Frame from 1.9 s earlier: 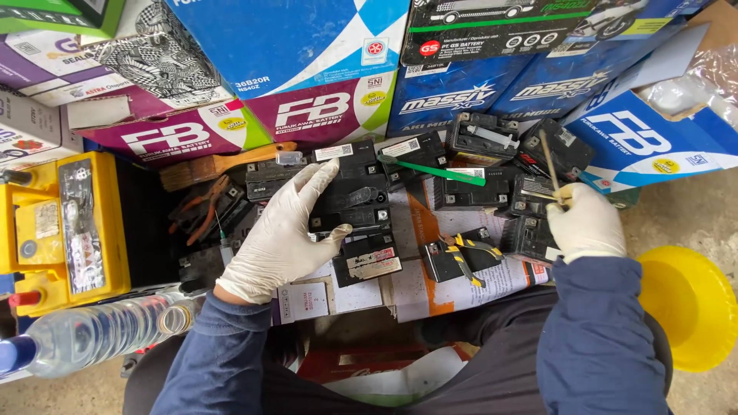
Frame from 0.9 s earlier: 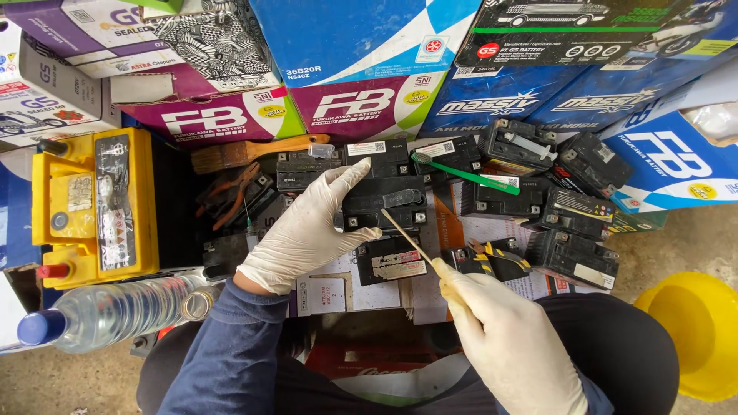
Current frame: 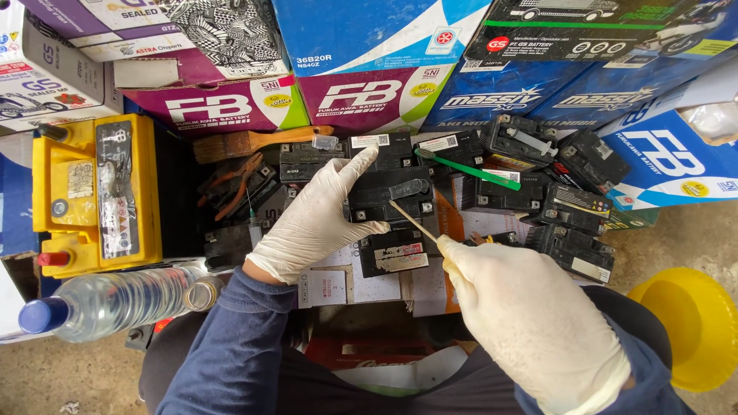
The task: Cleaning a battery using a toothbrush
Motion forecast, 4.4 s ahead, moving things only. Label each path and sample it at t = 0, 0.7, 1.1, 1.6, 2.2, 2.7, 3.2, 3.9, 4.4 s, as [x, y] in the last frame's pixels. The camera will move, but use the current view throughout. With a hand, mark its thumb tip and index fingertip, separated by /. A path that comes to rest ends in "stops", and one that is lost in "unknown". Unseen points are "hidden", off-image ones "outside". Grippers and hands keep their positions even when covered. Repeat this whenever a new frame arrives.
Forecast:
screwdriver with orange and black handle: [444, 246] [441, 250] [446, 254] [444, 256] [443, 256] [427, 261] [440, 246] [448, 251] [460, 223]
left hand: [386, 229]/[379, 146] [387, 229]/[381, 160] [388, 230]/[381, 168] stops
right hand: [455, 273]/[437, 243] [450, 282]/[435, 243] [462, 286]/[441, 247] [462, 295]/[441, 250] [460, 291]/[440, 247] [443, 306]/[431, 259] [471, 289]/[438, 239] [472, 284]/[446, 243] [481, 242]/[451, 216]

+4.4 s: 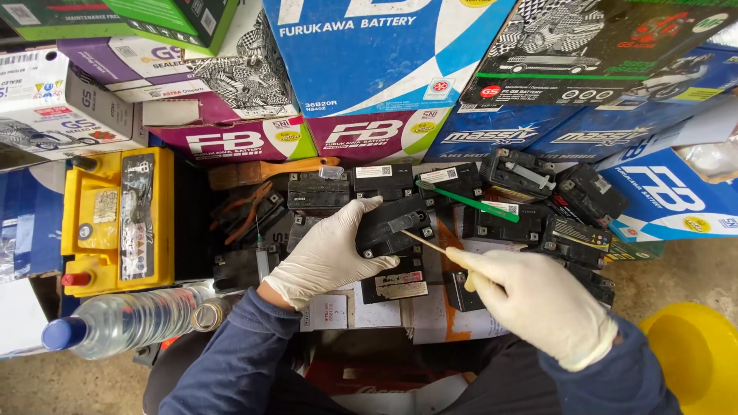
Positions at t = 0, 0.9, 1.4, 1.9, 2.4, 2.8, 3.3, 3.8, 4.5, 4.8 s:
screwdriver with orange and black handle: [454, 256] [461, 232] [464, 236] [457, 236] [455, 238] [451, 240] [443, 248] [443, 252] [441, 258] [445, 250]
left hand: [394, 263]/[380, 202] [396, 217]/[399, 197] [394, 219]/[398, 197] [399, 217]/[398, 199] [400, 216]/[398, 203] [399, 215]/[397, 203] [389, 212]/[394, 200] stops
right hand: [474, 276]/[447, 249] [478, 237]/[453, 229] [484, 244]/[453, 234] [480, 240]/[449, 236] [474, 241]/[445, 239] [465, 244]/[440, 244] [460, 263]/[439, 243] [465, 266]/[442, 247] [473, 282]/[440, 254] [465, 265]/[440, 244]

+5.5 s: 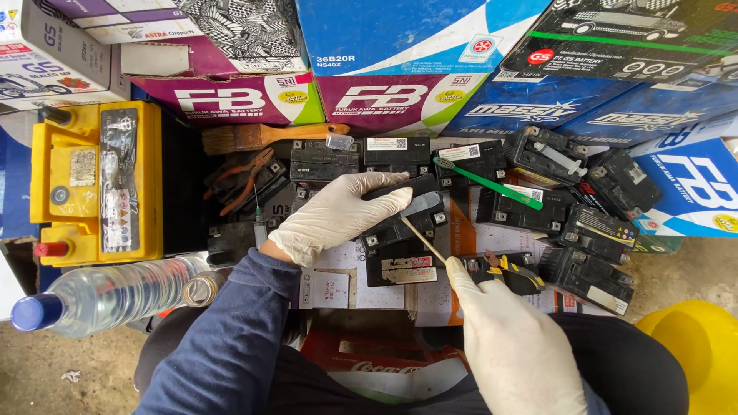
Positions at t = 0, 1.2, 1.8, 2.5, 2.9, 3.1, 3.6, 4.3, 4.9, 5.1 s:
black battery cap strip: [412, 207] [414, 208] [416, 207] [416, 207] [424, 207] [429, 204] [414, 196] [410, 208] stops
screwdriver with orange and black handle: [450, 266] [435, 275] [439, 275] [437, 275] [437, 277] [439, 276] [438, 275] [456, 265] [445, 270] [448, 267]
left hand: [409, 197]/[410, 181] [409, 203]/[413, 173] [410, 203]/[410, 176] [410, 202]/[412, 173] [416, 217]/[436, 190] [421, 216]/[433, 202] [413, 204]/[427, 212] [399, 200]/[422, 180] [392, 195]/[414, 167] [393, 197]/[414, 170]
right hand: [480, 311]/[453, 261] [470, 332]/[443, 269] [465, 313]/[444, 267] [470, 332]/[445, 268] [464, 327]/[443, 269] [464, 321]/[444, 268] [459, 318]/[443, 267] [483, 296]/[454, 255] [478, 308]/[445, 263] [483, 306]/[449, 259]

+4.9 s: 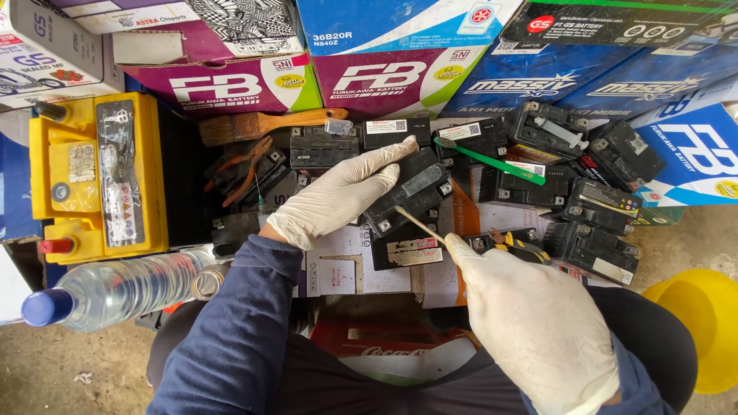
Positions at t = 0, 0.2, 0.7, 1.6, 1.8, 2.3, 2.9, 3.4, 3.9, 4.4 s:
screwdriver with orange and black handle: [450, 246] [453, 242] [443, 242] [444, 250] [445, 252] [439, 251] [435, 251] [432, 246] [443, 248] [437, 254]
right hand: [484, 280]/[449, 238] [490, 278]/[453, 235] [487, 283]/[457, 234] [465, 289]/[445, 239] [459, 285]/[445, 241] [452, 280]/[438, 239] [455, 286]/[432, 241] [453, 281]/[434, 236] [463, 282]/[441, 238] [448, 275]/[429, 244]

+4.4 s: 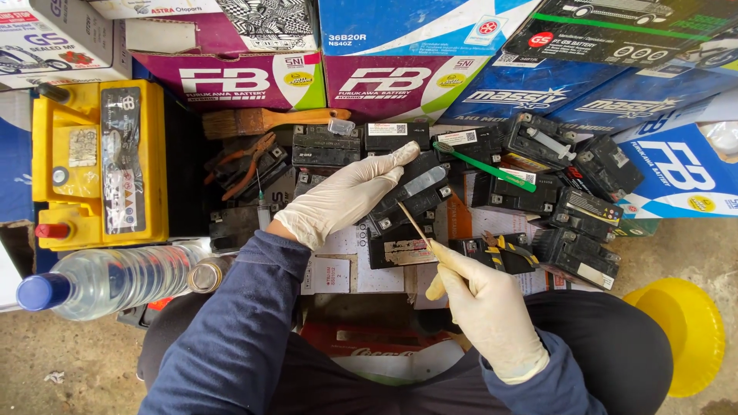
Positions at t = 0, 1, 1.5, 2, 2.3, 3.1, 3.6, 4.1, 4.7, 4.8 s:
screwdriver with orange and black handle: [435, 252] [435, 246] [434, 249] [424, 257] [423, 257] [418, 257] [416, 258] [413, 261] [435, 255] [430, 253]
right hand: [445, 273]/[427, 243] [459, 279]/[433, 238] [455, 281]/[433, 240] [435, 280]/[420, 247] [433, 282]/[422, 250] [426, 277]/[412, 252] [425, 272]/[406, 250] [414, 267]/[399, 246] [446, 273]/[423, 249] [440, 269]/[418, 249]

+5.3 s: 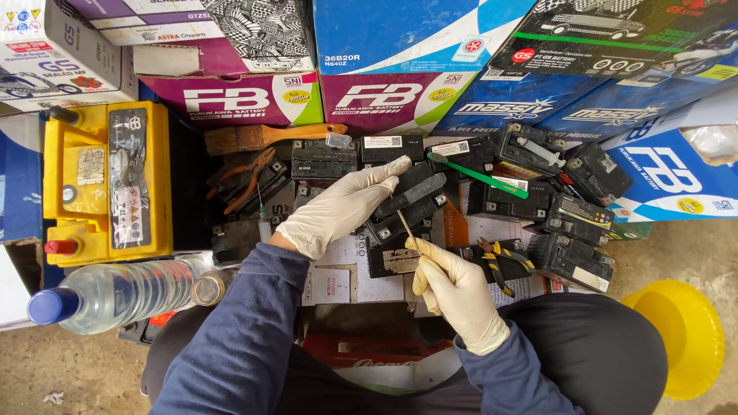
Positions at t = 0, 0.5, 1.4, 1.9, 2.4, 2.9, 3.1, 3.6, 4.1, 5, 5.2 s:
black battery cap strip: [408, 196] [412, 197] [335, 147] [303, 203] hidden hidden hidden hidden hidden [313, 192] [313, 192]
screwdriver with orange and black handle: [421, 255] [443, 255] [448, 207] [442, 203] [451, 189] [539, 150] [543, 152] [500, 152] [486, 155] [506, 162] [506, 162]
green toothbrush: [479, 176] [479, 176] [479, 176] [479, 176] [479, 176] [479, 176] [479, 176] [479, 176] [470, 169] [421, 229] [440, 218]
left hand: [393, 182]/[411, 161] [421, 219]/[424, 172] [329, 148]/[348, 134] [315, 204]/[308, 180] [308, 190]/[305, 161] [300, 201]/[315, 190] [305, 193]/[317, 174] [358, 170]/[366, 132] [372, 190]/[363, 140] [400, 248]/[364, 167] [397, 238]/[378, 178]
right hand: [423, 262]/[414, 239] [441, 263]/[423, 238] [463, 232]/[448, 198] [454, 226]/[443, 197] [459, 216]/[449, 184] [547, 166]/[532, 149] [550, 159]/[541, 144] [506, 159]/[494, 151] [487, 160]/[482, 147] [436, 257]/[426, 226] [450, 246]/[445, 219]

